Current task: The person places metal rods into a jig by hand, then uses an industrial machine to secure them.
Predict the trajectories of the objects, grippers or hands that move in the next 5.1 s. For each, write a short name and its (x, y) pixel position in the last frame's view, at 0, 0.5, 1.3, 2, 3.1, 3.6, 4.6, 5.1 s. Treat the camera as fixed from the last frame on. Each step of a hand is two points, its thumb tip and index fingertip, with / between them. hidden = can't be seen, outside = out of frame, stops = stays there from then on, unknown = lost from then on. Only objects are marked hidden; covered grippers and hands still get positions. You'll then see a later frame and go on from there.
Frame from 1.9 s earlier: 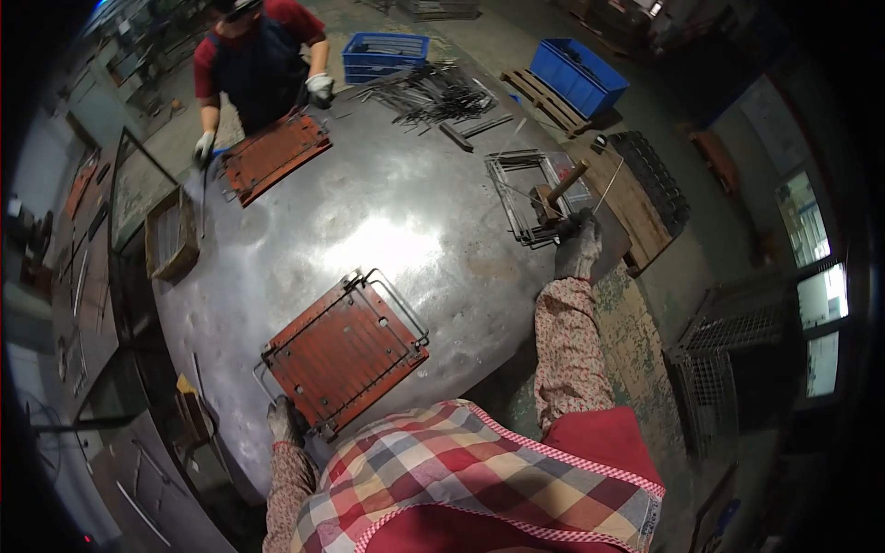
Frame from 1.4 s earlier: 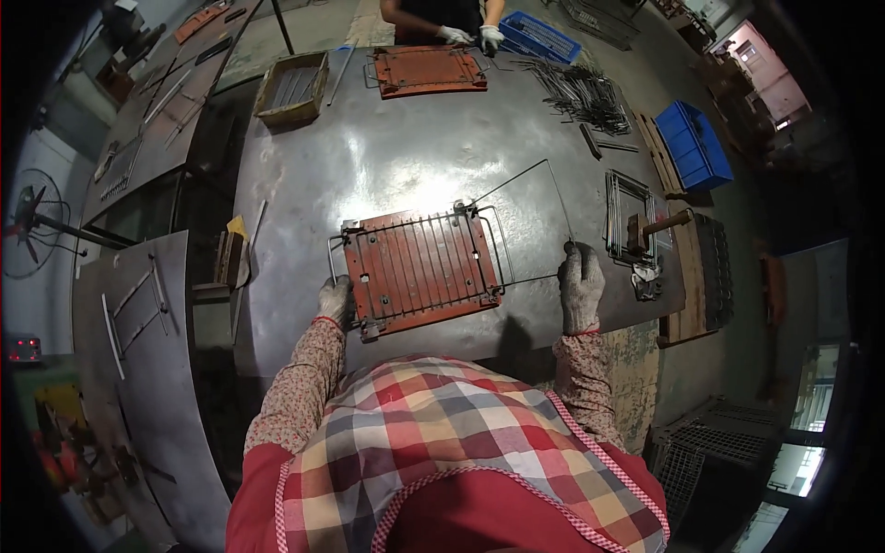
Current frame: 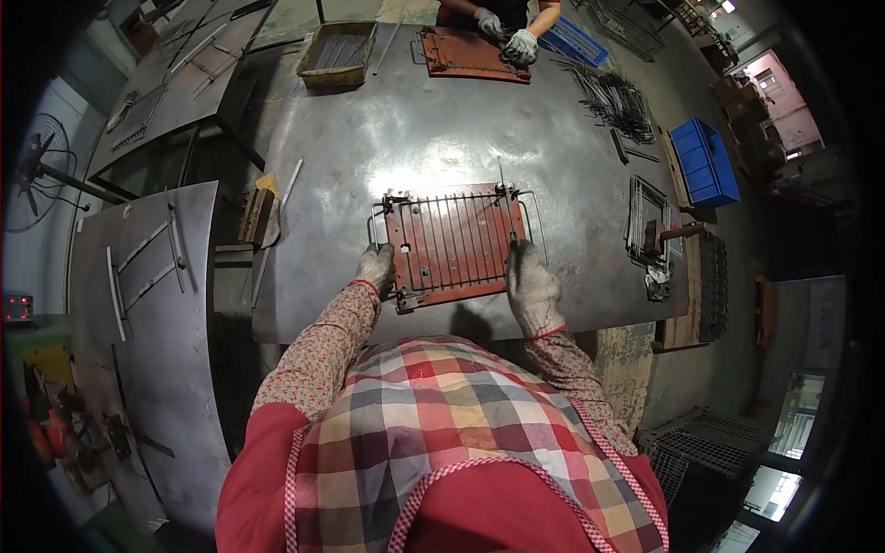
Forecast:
orange jig board with metal handles: (455, 245) (456, 242) (487, 225) (512, 63) stops
orange jig board with metal handles: (474, 55) (474, 55) (474, 55) (474, 55) (416, 131) (394, 230) stops
ladder-shaped metal holding frame: (145, 270) (145, 270) (145, 270) (160, 272) (526, 173) (409, 219) (389, 236) (388, 240)
wire rack of parallel metal rods: hidden hidden hidden (418, 112) (423, 113) (394, 216) (388, 237) (388, 242)
left hand: (391, 246)/(388, 251) (378, 261)/(379, 272) (340, 309)/(346, 313) (230, 268)/(223, 273) (368, 150)/(367, 157) (324, 242)/(325, 251) (344, 268)/(314, 272) (368, 290)/(307, 279)
right hand: (508, 258)/(518, 245) (481, 329)/(485, 323) (428, 289)/(437, 278) (374, 240)/(373, 234) (572, 227)/(569, 228) (468, 218)/(468, 218) (452, 206)/(454, 185) (454, 212)/(468, 204)

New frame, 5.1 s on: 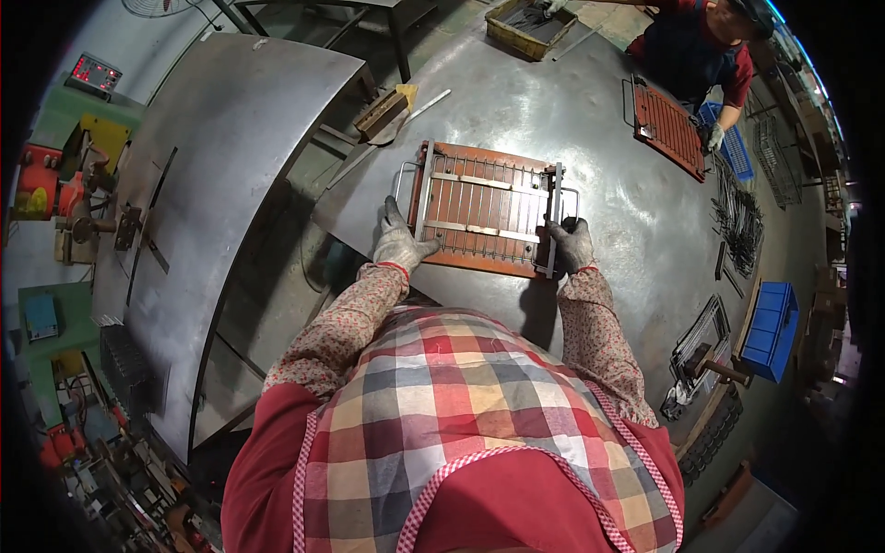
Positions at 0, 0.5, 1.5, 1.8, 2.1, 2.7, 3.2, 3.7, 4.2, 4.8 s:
orange jig board with metal handles: (483, 210) (485, 213) (490, 212) (490, 212) (492, 212) (479, 218) (249, 222) (127, 267) (116, 262) (127, 248)
ladder-shaped metal holding frame: (485, 206) (488, 210) (490, 210) (489, 210) (490, 210) (478, 215) (281, 214) (173, 245) (163, 241) (167, 226)
wire rack of parallel metal rods: (484, 207) (489, 214) (497, 210) (496, 210) (498, 210) (482, 217) (227, 228) (126, 266) (119, 260) (124, 248)
left hand: (435, 241)/(387, 197) (432, 236)/(386, 193) (441, 191)/(419, 134) (440, 190)/(427, 136) (439, 186)/(424, 137) (413, 210)/(386, 204) (230, 242)/(219, 244) (156, 285)/(157, 293) (146, 282)/(149, 293) (147, 268)/(150, 280)
right hand: (549, 224)/(565, 226) (545, 233)/(562, 234) (544, 235)/(564, 236) (543, 235)/(562, 236) (543, 235)/(563, 234) (547, 220)/(556, 221) (371, 173)/(391, 165) (201, 189)/(216, 175) (179, 185)/(193, 169) (188, 166)/(203, 151)

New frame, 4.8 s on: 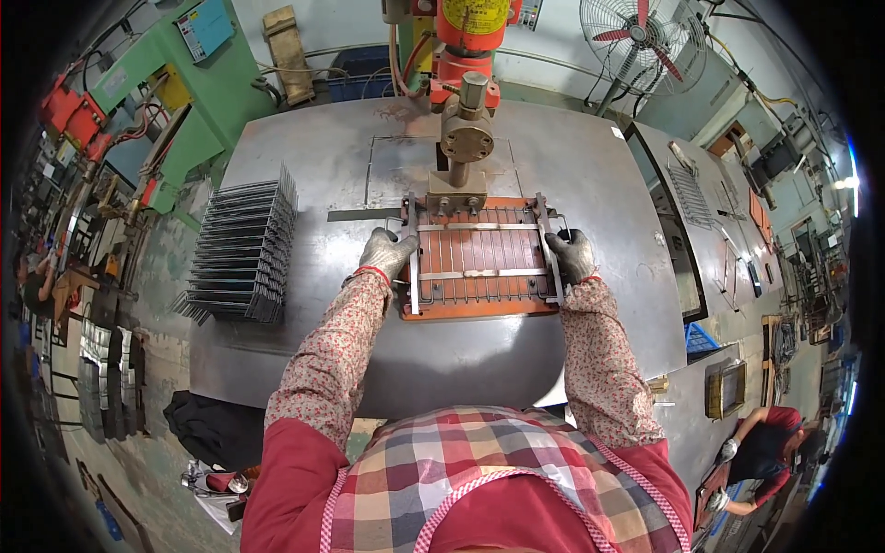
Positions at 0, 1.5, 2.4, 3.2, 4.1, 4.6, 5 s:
orange jig board with metal handles: (480, 257) (433, 255) (464, 265) (480, 259) (431, 258) (453, 295) (451, 295)
ladder-shaped metal holding frame: (483, 252) (433, 248) (464, 262) (480, 253) (431, 250) (454, 295) (611, 282)
wire rack of parallel metal rods: (481, 254) (433, 253) (464, 263) (481, 256) (431, 254) (453, 294) (444, 289)
left hand: (415, 243)/(389, 239) (340, 231)/(338, 246) (395, 261)/(368, 239) (417, 251)/(393, 233) (352, 244)/(346, 236) (379, 274)/(353, 265) (384, 236)/(362, 233)
right hand: (548, 236)/(560, 239) (501, 225)/(522, 211) (538, 257)/(565, 238) (551, 239)/(568, 226) (502, 239)/(529, 225) (533, 297)/(541, 267) (665, 315)/(670, 298)

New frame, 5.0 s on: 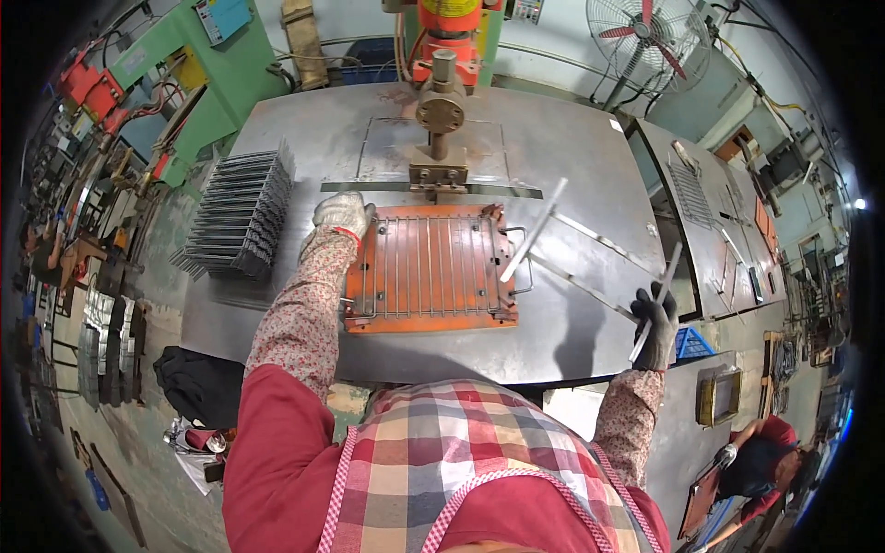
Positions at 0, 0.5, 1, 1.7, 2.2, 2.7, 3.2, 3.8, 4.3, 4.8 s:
orange jig board with metal handles: (431, 268) (431, 268) (431, 268) (431, 268) (436, 272) (464, 350) (545, 377) (540, 397) (542, 401) (555, 416)
ladder-shaped metal holding frame: (595, 267) (618, 289) stops
wire rack of parallel metal rods: (429, 265) (428, 261) (277, 224) (233, 204) (249, 201) (249, 201) hidden hidden hidden hidden
U-shaped bent metal rod: hidden hidden hidden hidden hidden hidden hidden (580, 552) outside (635, 530)
left hand: (372, 207)/(352, 204) (367, 202)/(354, 201) (234, 244)/(241, 237) (209, 242)/(213, 252) (340, 252)/(326, 246) (386, 312)/(384, 315) (552, 318)/(545, 319) (553, 344)/(548, 344) (553, 347)/(548, 348) (563, 360)/(557, 359)
right hand: (648, 301)/(655, 285) (589, 299)/(610, 276) (560, 293)/(564, 278) (558, 291)/(563, 277) (548, 272)/(555, 257) (563, 380)/(551, 379) (569, 442)/(564, 442) (544, 552)/(537, 552) outside (605, 552)/(604, 545)

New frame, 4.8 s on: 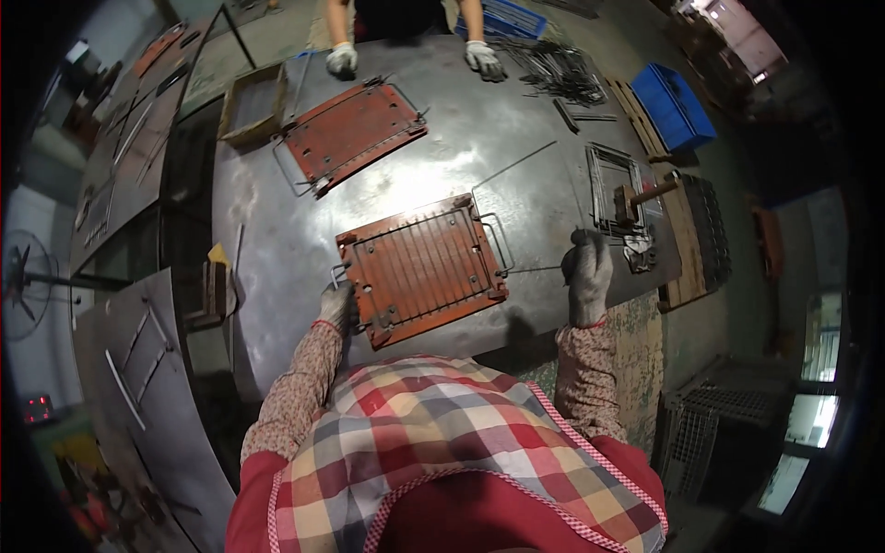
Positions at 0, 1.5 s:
U-shaped bent metal rod: (568, 185) (521, 197)
right hand: (591, 237)/(580, 234) (538, 249)/(534, 245)

